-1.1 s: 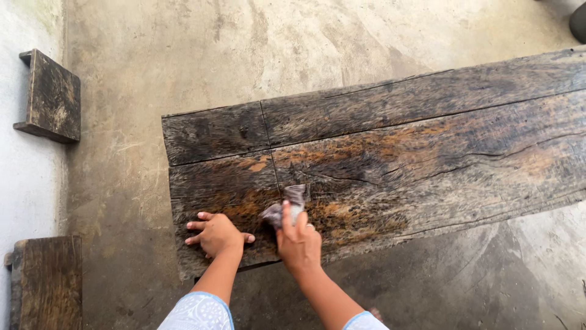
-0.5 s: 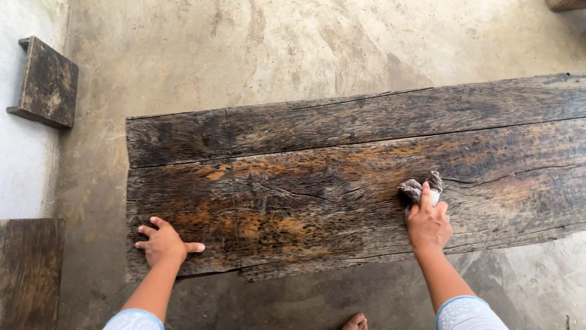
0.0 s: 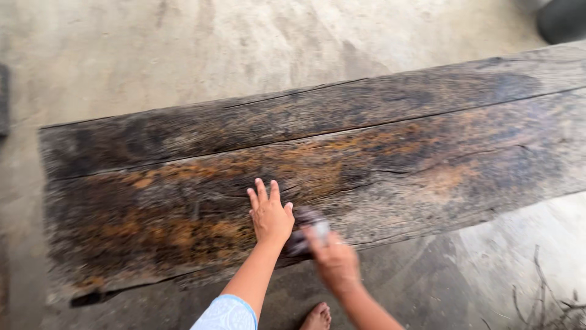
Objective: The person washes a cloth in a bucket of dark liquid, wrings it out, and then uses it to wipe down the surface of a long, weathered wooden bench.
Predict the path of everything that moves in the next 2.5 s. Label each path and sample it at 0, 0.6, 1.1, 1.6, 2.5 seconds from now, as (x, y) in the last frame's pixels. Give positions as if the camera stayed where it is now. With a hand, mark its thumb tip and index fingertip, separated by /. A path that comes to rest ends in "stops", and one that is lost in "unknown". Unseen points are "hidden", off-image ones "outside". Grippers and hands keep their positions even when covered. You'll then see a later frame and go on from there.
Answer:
gray-purple cloth: (308, 231) (320, 212) (454, 182) (349, 198) (395, 160)
left hand: (288, 203)/(272, 181) (298, 214)/(274, 180) (295, 220)/(275, 188) (294, 212)/(274, 181) (259, 168)/(248, 126)
right hand: (329, 248)/(314, 226) (335, 231)/(331, 207) (442, 198)/(453, 178) (377, 193)/(381, 181) (386, 156)/(397, 160)

